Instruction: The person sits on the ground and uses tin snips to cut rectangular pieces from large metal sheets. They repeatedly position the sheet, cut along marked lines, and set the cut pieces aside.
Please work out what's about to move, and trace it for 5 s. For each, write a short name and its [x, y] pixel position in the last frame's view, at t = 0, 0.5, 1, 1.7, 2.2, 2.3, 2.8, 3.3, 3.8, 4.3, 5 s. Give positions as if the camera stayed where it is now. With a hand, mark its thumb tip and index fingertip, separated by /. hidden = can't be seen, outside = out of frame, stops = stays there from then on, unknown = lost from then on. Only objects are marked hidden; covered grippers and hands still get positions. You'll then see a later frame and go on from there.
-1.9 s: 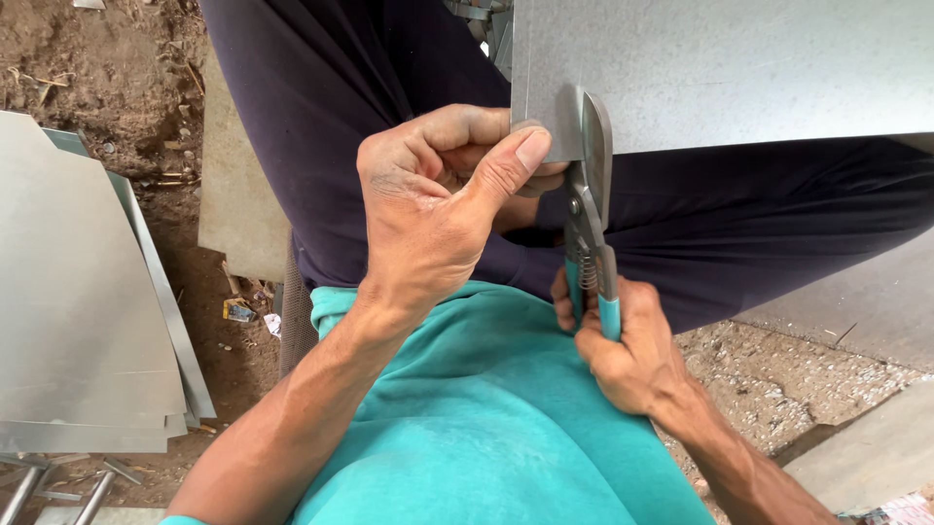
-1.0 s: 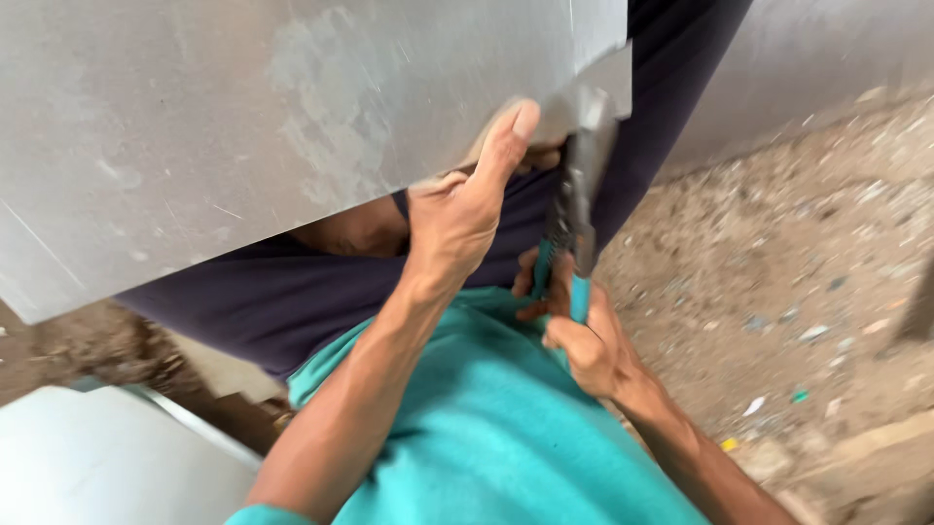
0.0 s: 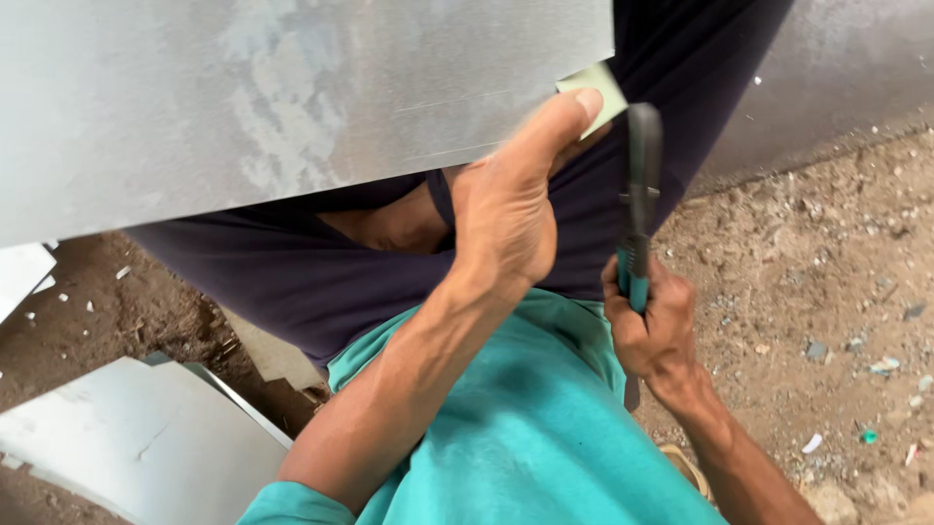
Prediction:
tin snips with teal handles: [638, 211] [592, 214] [497, 230] [509, 205] [523, 202] [543, 229] [565, 177] [574, 162] [660, 187] [612, 184] [405, 223]
large galvanized metal sheet: [292, 102] [404, 84] [430, 65] [460, 67] [505, 60] [513, 59] [309, 96] [317, 107] [310, 73] [334, 87] [304, 100]
left hand: [569, 109]/[560, 92] [281, 185]/[306, 173] [347, 172]/[358, 162] [382, 175]/[387, 168] unknown
right hand: [618, 275]/[610, 266] [592, 311]/[583, 301] [524, 351]/[500, 291] [538, 333]/[510, 285] [549, 304]/[543, 304] [582, 306]/[568, 295] [547, 297]/[526, 230] [553, 275]/[540, 252] [633, 258]/[625, 253] [606, 290]/[589, 281] [457, 342]/[418, 274]

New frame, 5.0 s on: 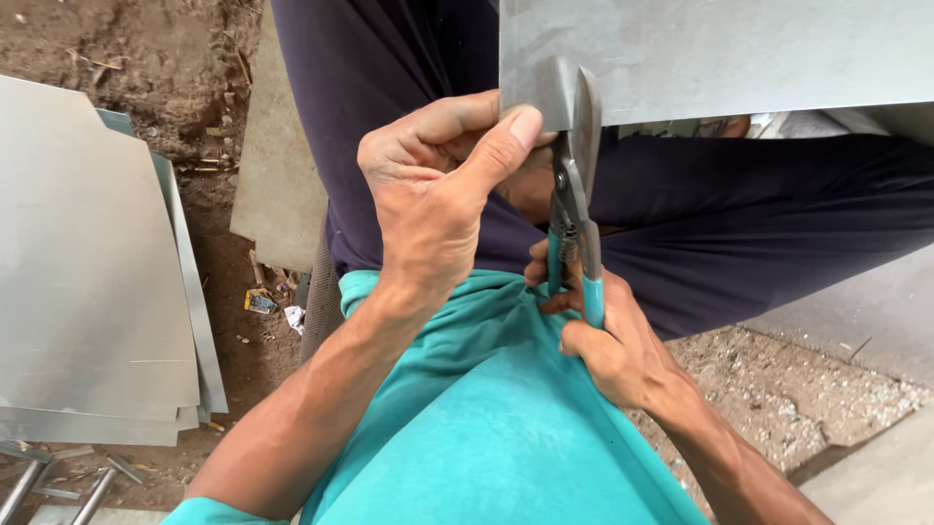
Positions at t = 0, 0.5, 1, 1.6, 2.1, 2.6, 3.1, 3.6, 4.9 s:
tin snips with teal handles: [574, 201] [594, 201] [705, 283] [701, 251] [707, 255] [653, 279] [629, 217] [635, 206] [714, 212]
large galvanized metal sheet: [715, 58] [746, 65] [845, 64] [807, 102] outside [640, 54] outside outside outside
left hand: [517, 128]/[521, 108] [526, 62]/[522, 99] [724, 173]/[699, 197] [717, 193]/[709, 172] [816, 154]/[781, 129] outside [611, 107]/[619, 96] [612, 118]/[622, 105] [771, 139]/[764, 116]
right hand: [572, 342]/[541, 251] [593, 312]/[574, 302] [651, 378]/[635, 315] [654, 344]/[643, 300] [699, 322]/[694, 322] [621, 345]/[608, 337] [600, 345]/[575, 271] [606, 317]/[588, 296] [654, 302]/[646, 268]

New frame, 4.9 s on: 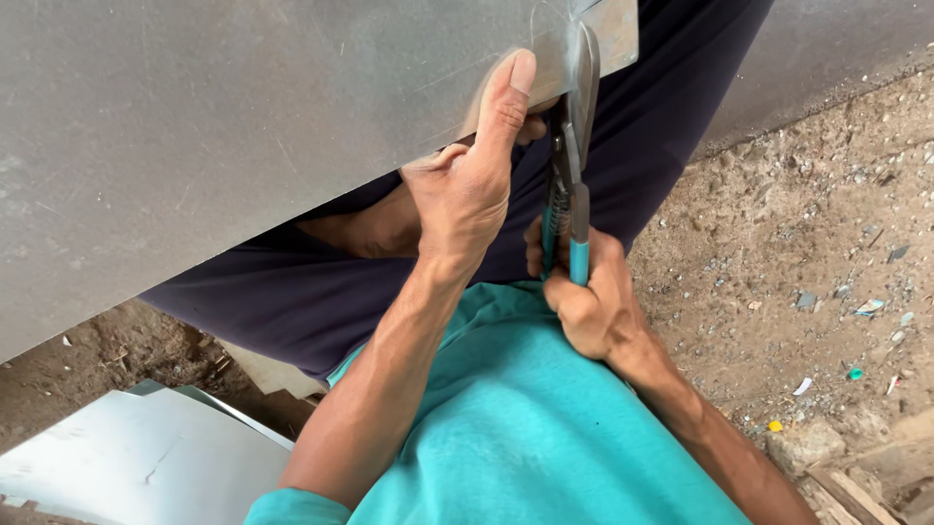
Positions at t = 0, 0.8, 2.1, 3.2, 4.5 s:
tin snips with teal handles: [571, 160] [604, 185] [346, 413] [415, 269] [400, 213]
large galvanized metal sheet: [277, 124] [159, 92] outside [93, 472] [93, 472]
large galvanized metal sheet: hidden hidden [54, 222] hidden [224, 51]
left hand: [527, 90]/[522, 62] [530, 145]/[519, 120] [230, 499]/[228, 496] unknown
right hand: [559, 287]/[540, 254] [586, 287]/[570, 275] [430, 453]/[424, 443] [472, 346]/[463, 337] [448, 332]/[419, 281]

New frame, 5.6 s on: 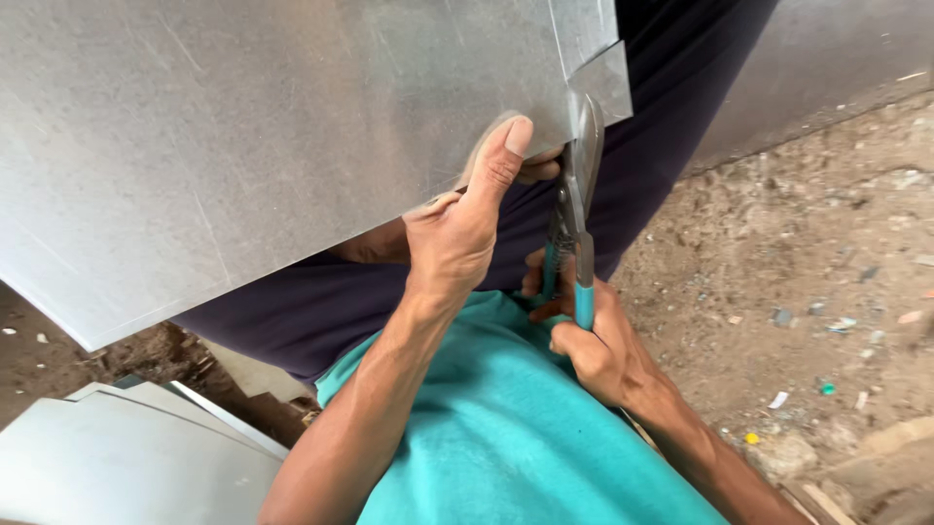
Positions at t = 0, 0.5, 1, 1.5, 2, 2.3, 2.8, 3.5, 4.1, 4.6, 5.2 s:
tin snips with teal handles: [574, 216] [574, 203] [620, 222] [681, 195] [623, 215] [547, 233] [467, 215] [499, 202] [557, 166] [561, 154] [654, 146]
large galvanized metal sheet: [285, 131] [294, 142] [285, 109] [272, 113] [279, 110] [495, 34] [441, 52] [466, 78] [268, 123] [276, 135] [222, 125]
left hand: [523, 141]/[525, 124] [523, 150]/[523, 123] [637, 80]/[611, 86] [621, 74]/[616, 79] [154, 261]/[197, 245] [327, 205]/[339, 206] [340, 202]/[342, 191] [268, 49]/[300, 118] [511, 94]/[505, 70] [513, 94]/[509, 73] [513, 107]/[523, 94]
right hand: [564, 338]/[538, 264] [565, 306]/[554, 287] [607, 295]/[601, 286] [637, 293]/[621, 283] [605, 304]/[589, 296] [577, 339]/[543, 303] [505, 338]/[470, 272] [547, 304]/[529, 293] [545, 290]/[520, 225] [547, 271]/[530, 250] [613, 232]/[605, 225]

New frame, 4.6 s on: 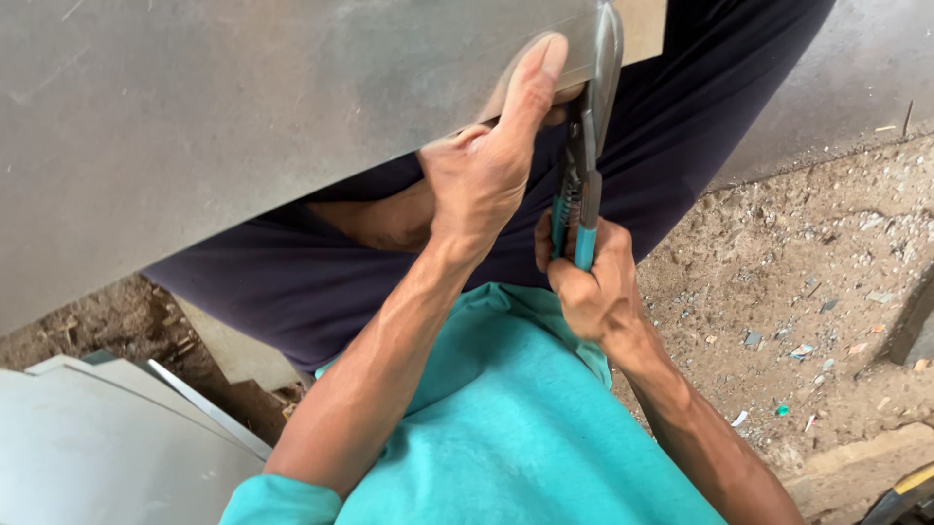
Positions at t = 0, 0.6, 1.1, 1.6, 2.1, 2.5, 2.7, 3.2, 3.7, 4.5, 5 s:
tin snips with teal handles: [587, 146] [689, 145] [572, 190] [406, 226] [435, 210] [451, 213] [546, 241] [566, 219] [569, 208] [605, 217] [493, 237]
large galvanized metal sheet: [285, 109] [220, 102] [262, 96] [301, 103] [316, 96] [318, 122] [236, 132] [270, 119] [276, 131] [240, 184] [445, 70]
left hand: [544, 80]/[541, 54] [546, 97]/[556, 82] [35, 266]/[79, 230] [224, 234]/[231, 213] [251, 227]/[253, 208] [117, 114]/[202, 192] [318, 145]/[362, 205] [513, 151]/[513, 128] [522, 159]/[520, 131] [245, 277]/[258, 155] [318, 216]/[326, 193]
right hand: [562, 268]/[546, 245] [636, 233]/[627, 224] [579, 286]/[557, 277] [471, 355]/[421, 281] [486, 319]/[458, 294] [518, 302]/[506, 295] [552, 336]/[519, 284] [556, 347]/[532, 270] [559, 315]/[545, 298] [599, 302]/[590, 293] [531, 367]/[500, 317]

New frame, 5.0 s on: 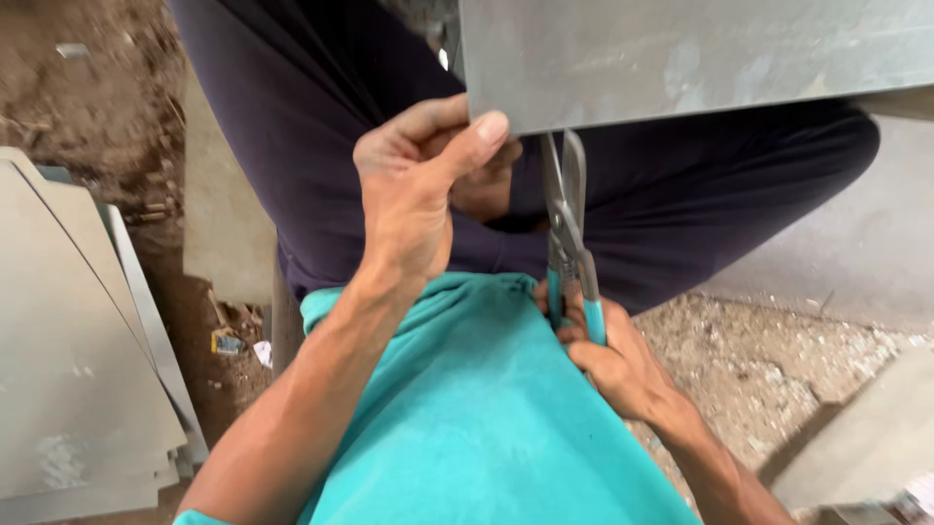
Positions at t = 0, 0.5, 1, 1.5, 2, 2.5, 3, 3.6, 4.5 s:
tin snips with teal handles: [569, 236] [570, 216] [594, 234] [634, 217] [632, 209] [674, 218] [680, 199] [435, 199] [522, 263]
large galvanized metal sheet: [693, 58] [650, 56] [541, 44] [466, 36] [469, 47] outside outside outside [809, 325]
right hand: [575, 362]/[541, 313] [575, 338]/[542, 293] [597, 332]/[574, 312] [596, 313]/[587, 254] [598, 299]/[587, 259] [683, 297]/[684, 291] [614, 300]/[600, 279] [466, 308]/[446, 296] [740, 397]/[743, 378]

